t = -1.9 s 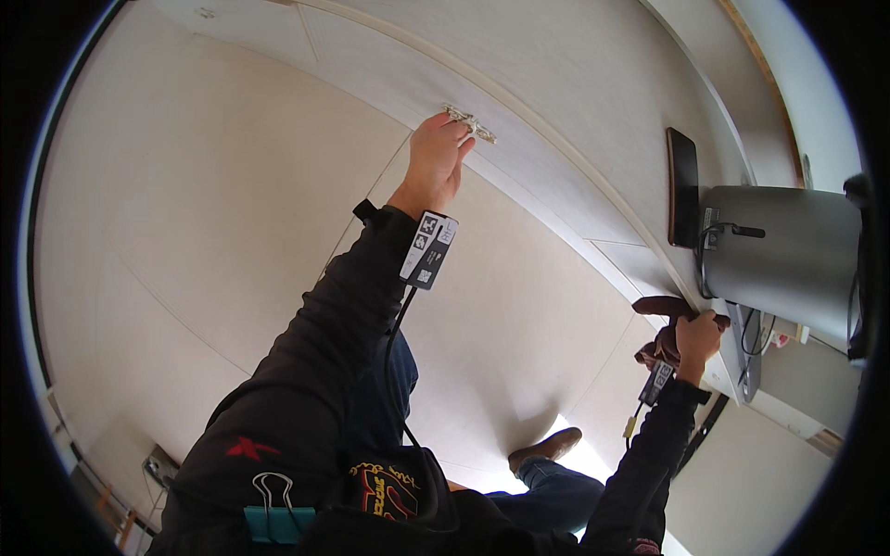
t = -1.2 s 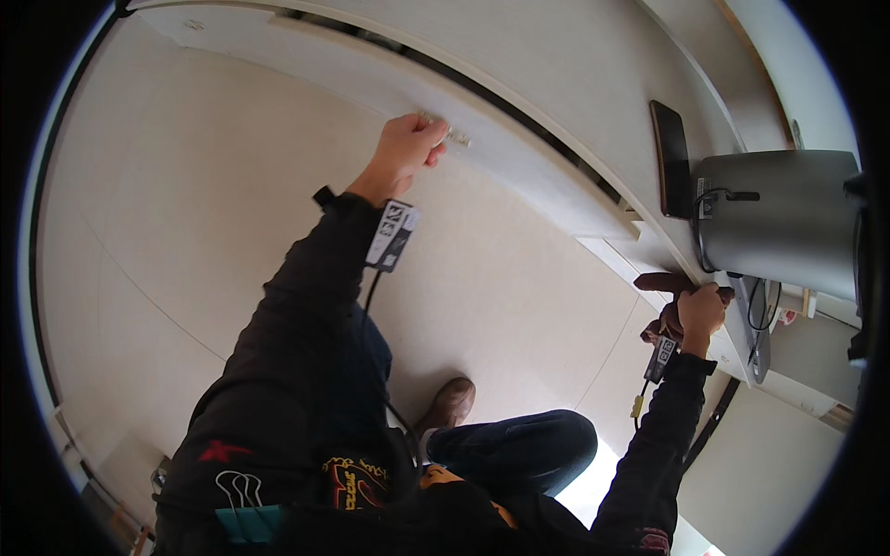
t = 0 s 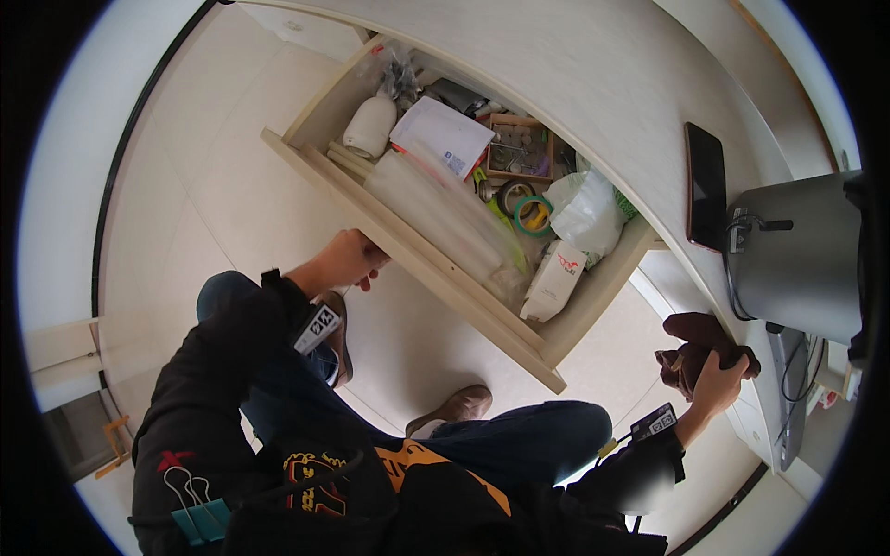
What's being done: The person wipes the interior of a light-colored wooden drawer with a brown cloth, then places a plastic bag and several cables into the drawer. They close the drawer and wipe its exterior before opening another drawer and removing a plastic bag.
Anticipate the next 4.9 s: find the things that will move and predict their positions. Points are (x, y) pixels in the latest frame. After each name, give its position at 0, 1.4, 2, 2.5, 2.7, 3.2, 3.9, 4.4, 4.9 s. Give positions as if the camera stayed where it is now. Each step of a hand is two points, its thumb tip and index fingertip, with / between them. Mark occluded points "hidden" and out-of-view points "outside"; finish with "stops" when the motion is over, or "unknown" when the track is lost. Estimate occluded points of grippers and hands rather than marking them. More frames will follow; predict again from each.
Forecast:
light wooden drawer: (456, 206) (470, 189) stops
brown cloth: (698, 347) (638, 74) stops
translucent plastic sleeve: (442, 217) (432, 205) (548, 13) (502, 6) (502, 6) (502, 6) (502, 6) hidden hidden
white and red paper packet: (442, 136) (442, 136) (442, 136) (443, 146) (430, 142) (493, 2) (479, 19) stops
white plastic bag with green print: (587, 213) (587, 213) (587, 213) (587, 213) (587, 213) (587, 213) (608, 191) (562, 187) (500, 154)
left hand: (389, 254)/(382, 267) (402, 287)/(410, 267) (404, 282)/(409, 271) (407, 280)/(413, 270) (403, 278)/(406, 269) (406, 276)/(412, 264) (403, 266)/(408, 257) (416, 225)/(429, 182) (415, 121)/(435, 120)
right hand: (718, 354)/(741, 356) (440, 230)/(466, 213) outside (462, 161)/(477, 126) (454, 167)/(470, 141) outside (595, 219)/(627, 199) (605, 224)/(607, 206) (646, 224)/(645, 197)

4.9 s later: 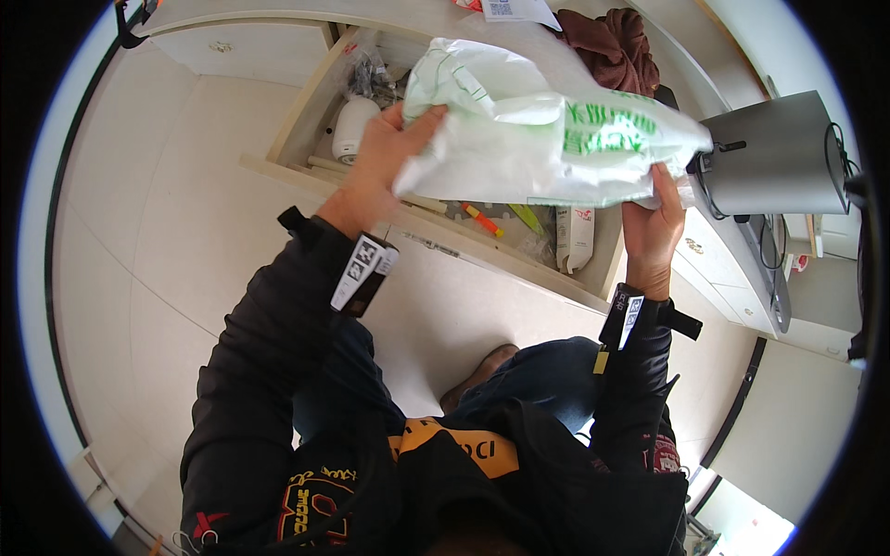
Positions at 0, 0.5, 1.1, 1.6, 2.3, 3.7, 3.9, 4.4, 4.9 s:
white plastic bag with green print: (542, 135) (519, 174) (532, 163) (502, 111) (520, 118) (507, 158) (507, 158) (440, 126) (239, 272)
left hand: (447, 113)/(451, 110) (317, 82)/(323, 83) (487, 198)/(498, 155) (375, 73)/(382, 62) (327, 58)/(333, 57) (296, 84)/(308, 67) (292, 74)/(294, 53) (145, 131)/(128, 87) (132, 309)/(115, 276)
right hand: (657, 172)/(646, 150) (663, 172)/(662, 162) (640, 164)/(642, 137) (653, 157)/(616, 133) (638, 162)/(623, 146) (661, 204)/(659, 183) (661, 215)/(659, 186) (644, 211)/(658, 149) (319, 290)/(288, 249)

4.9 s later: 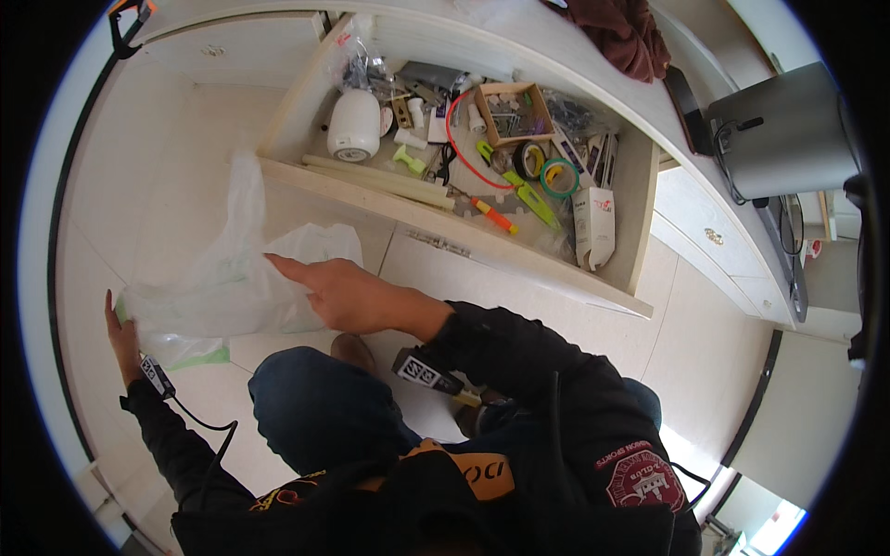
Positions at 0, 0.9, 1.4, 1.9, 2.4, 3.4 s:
white plastic bag with green print: (236, 285) (271, 277) (283, 271) (282, 297) (286, 269) (287, 256)
left hand: (127, 322)/(109, 288) (177, 335)/(193, 324) (230, 341)/(209, 335) (201, 356)/(195, 338) (211, 321)/(215, 311) (207, 280)/(209, 276)
right hand: (314, 298)/(280, 253) (360, 286)/(350, 281) (357, 333)/(360, 330) (357, 325)/(360, 326) (357, 335)/(332, 318) (339, 285)/(343, 256)

